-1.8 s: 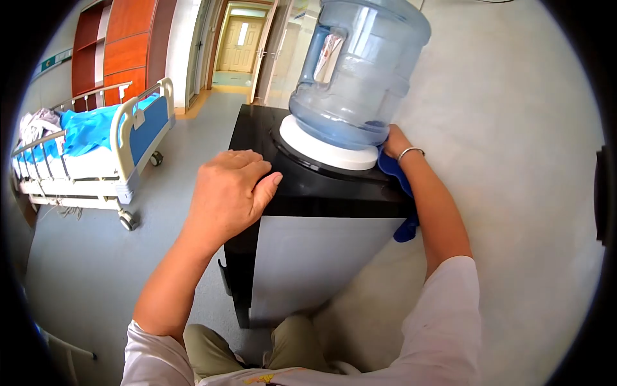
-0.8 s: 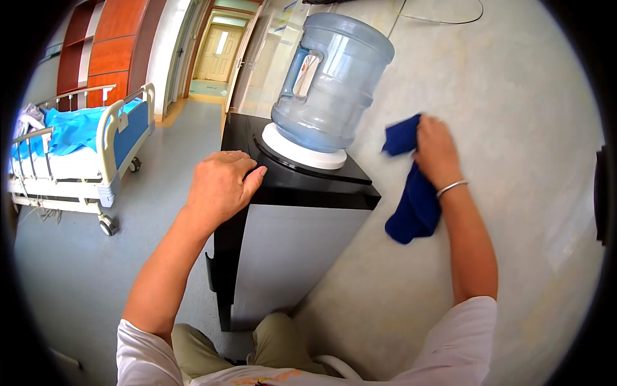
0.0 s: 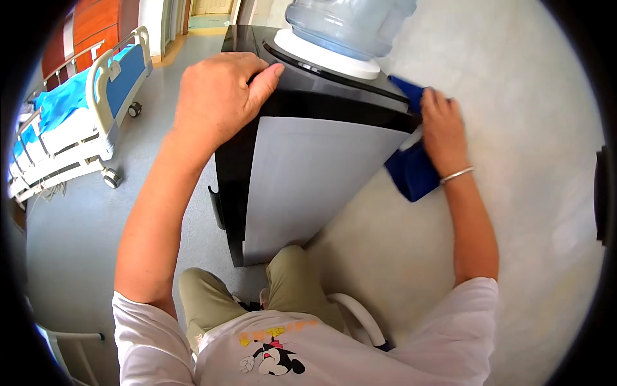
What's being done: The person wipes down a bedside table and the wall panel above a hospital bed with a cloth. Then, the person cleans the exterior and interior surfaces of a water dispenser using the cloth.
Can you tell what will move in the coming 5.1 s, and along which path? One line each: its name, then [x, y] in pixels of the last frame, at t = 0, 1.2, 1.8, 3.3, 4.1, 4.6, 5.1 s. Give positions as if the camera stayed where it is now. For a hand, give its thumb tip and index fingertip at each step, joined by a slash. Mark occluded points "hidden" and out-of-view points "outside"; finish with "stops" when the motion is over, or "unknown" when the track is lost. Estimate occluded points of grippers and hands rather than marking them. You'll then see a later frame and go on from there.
blue cloth: [412, 159] [464, 216] [335, 274] [298, 119] [226, 66] [228, 64] [383, 119]
left hand: [275, 69]/[260, 65] [299, 66]/[256, 78] [291, 68]/[254, 85] [315, 95]/[298, 39] [257, 28]/[270, 23] [272, 30]/[274, 27] [384, 96]/[408, 84]
right hand: [428, 118]/[427, 102] [490, 224]/[494, 211] [339, 262]/[339, 255] [300, 24]/[282, 20] [385, 101]/[390, 96] [384, 104]/[392, 98] [385, 114]/[394, 103]

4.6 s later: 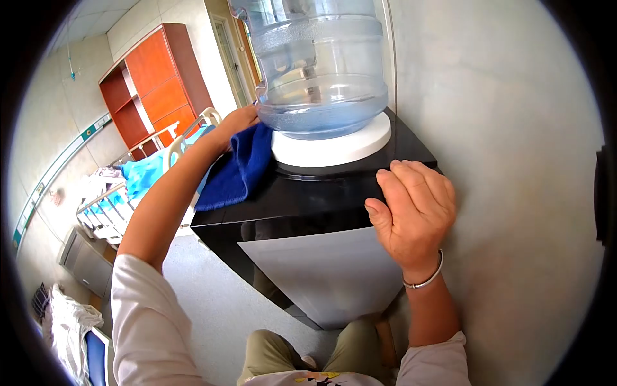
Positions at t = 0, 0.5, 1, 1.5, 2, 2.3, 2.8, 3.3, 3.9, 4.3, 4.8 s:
blue cloth: [239, 169] [336, 234] [397, 181] [409, 159] [373, 219] [171, 218] [299, 276] [468, 192] [422, 125] [411, 86] [421, 140]
left hand: [267, 121]/[273, 114] [345, 193]/[369, 165] [417, 120]/[417, 107] [400, 121]/[395, 113] [374, 134]/[382, 127] [156, 166]/[165, 156] [276, 268]/[267, 249] [242, 192]/[233, 176] [249, 203]/[235, 185] [244, 202]/[234, 185] [237, 202]/[233, 188]
right hand: [362, 198]/[387, 176] [374, 207]/[388, 184] [375, 218]/[376, 188] [371, 209]/[384, 179] [369, 206]/[382, 180] [365, 211]/[379, 184] [302, 307]/[330, 242] [480, 145]/[483, 111] [389, 105]/[387, 99] [369, 91]/[365, 90] [404, 123]/[415, 128]

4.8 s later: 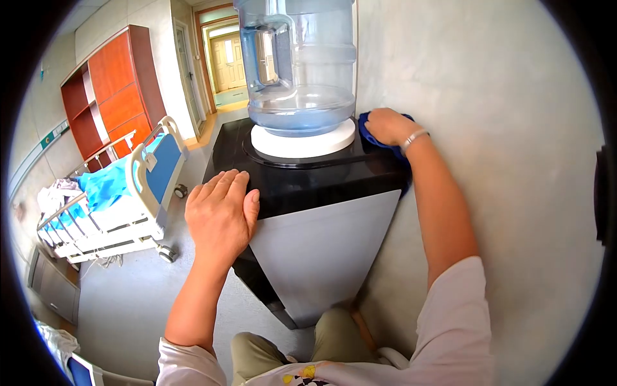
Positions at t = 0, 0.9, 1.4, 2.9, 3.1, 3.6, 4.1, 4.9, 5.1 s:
blue cloth: [381, 141] [302, 216] [277, 209] [188, 292] [186, 268] [186, 169] [215, 203] [170, 237] [235, 249]
tinted water dispenser door: hidden [221, 257] [237, 248] [210, 208] [210, 208] [210, 208] [207, 210] [197, 219] [197, 219]
left hand: [251, 186]/[243, 176] [196, 224]/[190, 210] [237, 271]/[239, 265] [187, 292]/[198, 290] [187, 268]/[191, 265] [218, 183]/[207, 171] [221, 190]/[213, 180] [172, 234]/[167, 234] [236, 245]/[226, 237]
right hand: [367, 127]/[375, 132] [276, 186]/[274, 172] [239, 177]/[240, 163] [183, 260]/[172, 246] [185, 183]/[182, 175] [193, 185]/[192, 183] [201, 185]/[208, 182] [201, 182]/[202, 180] [199, 185]/[201, 180]

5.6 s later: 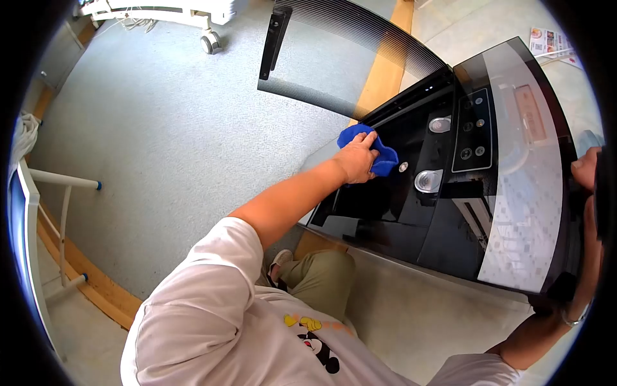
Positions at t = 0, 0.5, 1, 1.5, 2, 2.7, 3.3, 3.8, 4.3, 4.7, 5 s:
blue cloth: [371, 150] [353, 180] [350, 104] [250, 39] [422, 70] [350, 49] [367, 148] [348, 134] [416, 153] [315, 195] [300, 227]
tinted water dispenser door: [349, 60] [349, 60] [347, 48] [392, 38] [389, 40] [370, 107] [392, 165] [389, 171] stops
left hand: [373, 175]/[375, 153] [340, 210]/[356, 194] [347, 128]/[358, 122] [251, 41]/[244, 34] [448, 60]/[440, 48] [385, 47]/[366, 35] [374, 155]/[373, 140] [371, 132]/[366, 130] [415, 185]/[425, 162] [319, 196]/[324, 197] [310, 218]/[312, 217]
right hand: [583, 191]/[572, 159] [589, 193]/[577, 168] [584, 190]/[574, 163] [577, 187]/[571, 159] [584, 206]/[573, 189] [587, 190]/[579, 177] [583, 178]/[573, 164] [580, 184]/[570, 159] [583, 176]/[571, 163] [585, 162]/[570, 150] [590, 165]/[576, 152]

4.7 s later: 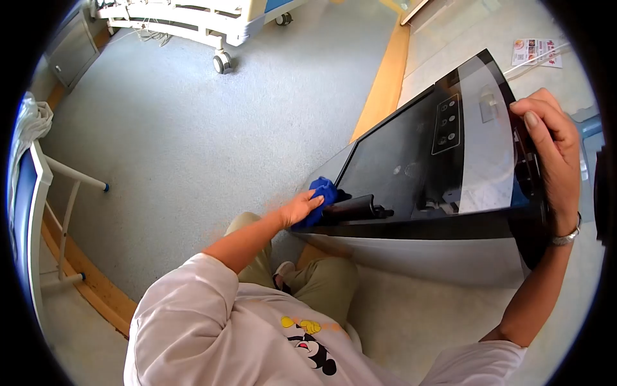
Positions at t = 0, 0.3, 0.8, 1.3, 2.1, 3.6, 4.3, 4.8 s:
blue cloth: [320, 198] [307, 224] [425, 224] [361, 261] [459, 195] [369, 204] [292, 77] [356, 117]
tinted water dispenser door: [386, 169] [386, 169] [386, 169] [386, 169] [386, 169] [398, 152] [359, 104] [353, 106]
left hand: [324, 199]/[328, 201] [317, 215]/[318, 216] [428, 274]/[449, 247] [389, 265]/[400, 262] [448, 231]/[474, 212] [383, 217]/[377, 199] [321, 78]/[310, 63] [395, 98]/[399, 76]
right hand: [525, 113]/[515, 113] [528, 112]/[518, 111] [531, 114]/[522, 109] [526, 113]/[526, 122] [497, 84]/[494, 87] [495, 66]/[496, 76] [495, 67]/[495, 74] [488, 62]/[493, 74]

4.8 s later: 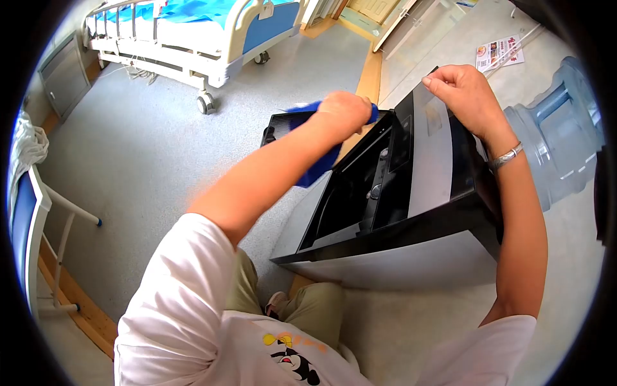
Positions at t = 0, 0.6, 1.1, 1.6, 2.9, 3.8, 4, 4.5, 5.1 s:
blue cloth: [323, 150] [357, 134] [292, 115] [313, 127] [310, 130] [334, 144] [346, 147] [303, 132] [274, 98]
tinted water dispenser door: [323, 140] [308, 126] [321, 134] [322, 132] [332, 142] [328, 142] [317, 138] [331, 142] [328, 141]
left hand: [356, 128]/[358, 108] [371, 121]/[368, 108] [300, 110]/[293, 91] [341, 111]/[336, 95] [322, 118]/[315, 105] [353, 120]/[356, 107] [370, 123]/[366, 107] [325, 115]/[316, 103] [257, 56]/[264, 59]
right hand: [427, 81]/[437, 90] [408, 90]/[409, 97] [413, 82]/[416, 98] [408, 87]/[407, 94] [409, 85]/[409, 95] [410, 91]/[412, 99] [409, 91]/[411, 100] [409, 86]/[412, 99] [410, 85]/[416, 102]

